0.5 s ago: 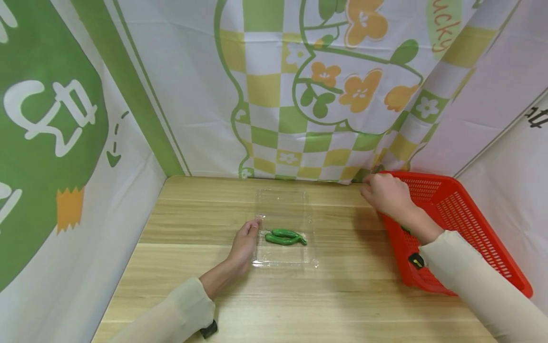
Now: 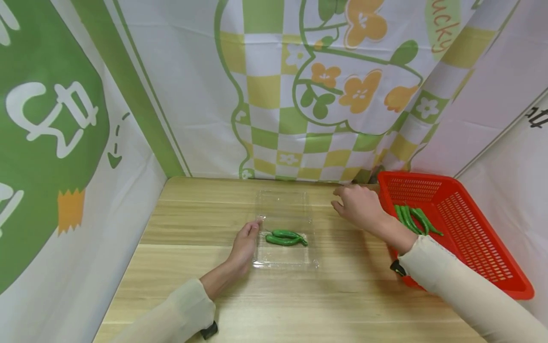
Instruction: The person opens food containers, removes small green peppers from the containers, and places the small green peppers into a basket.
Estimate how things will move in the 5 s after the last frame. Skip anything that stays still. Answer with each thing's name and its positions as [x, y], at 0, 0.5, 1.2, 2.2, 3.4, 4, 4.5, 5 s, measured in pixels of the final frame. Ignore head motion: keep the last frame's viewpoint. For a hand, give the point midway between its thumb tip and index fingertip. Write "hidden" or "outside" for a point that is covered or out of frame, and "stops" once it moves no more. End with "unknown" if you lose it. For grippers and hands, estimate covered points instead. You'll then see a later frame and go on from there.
small green pepper: [282, 242] [282, 242] [282, 242] [271, 241] [278, 237] [287, 226] [306, 211] [325, 200]
right hand: [326, 197] [301, 213] [280, 238] [269, 242] [280, 243] [286, 230] [300, 215] [320, 206]

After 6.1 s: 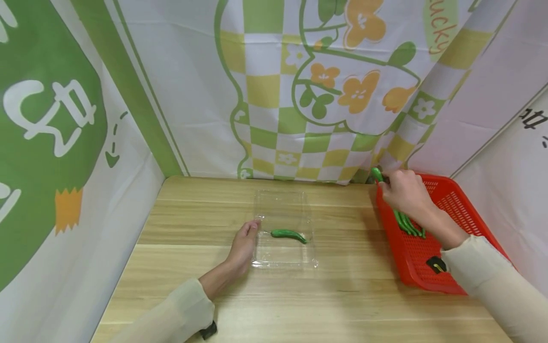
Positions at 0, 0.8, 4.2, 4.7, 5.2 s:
small green pepper: [380, 178] [415, 180] [429, 222] stops
right hand: [374, 185] [410, 187] unknown

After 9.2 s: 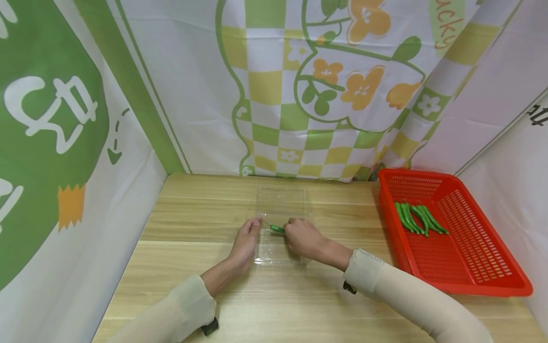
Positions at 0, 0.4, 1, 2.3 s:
small curved green pepper: [281, 231] [282, 232] [288, 228] [348, 208]
right hand: [281, 233] [282, 235] [287, 233] [343, 215]

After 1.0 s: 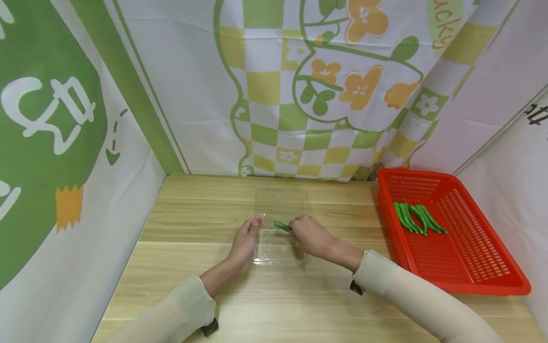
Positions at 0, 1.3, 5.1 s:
small curved green pepper: [287, 228] [346, 208] hidden
right hand: [286, 233] [342, 215] [394, 235]

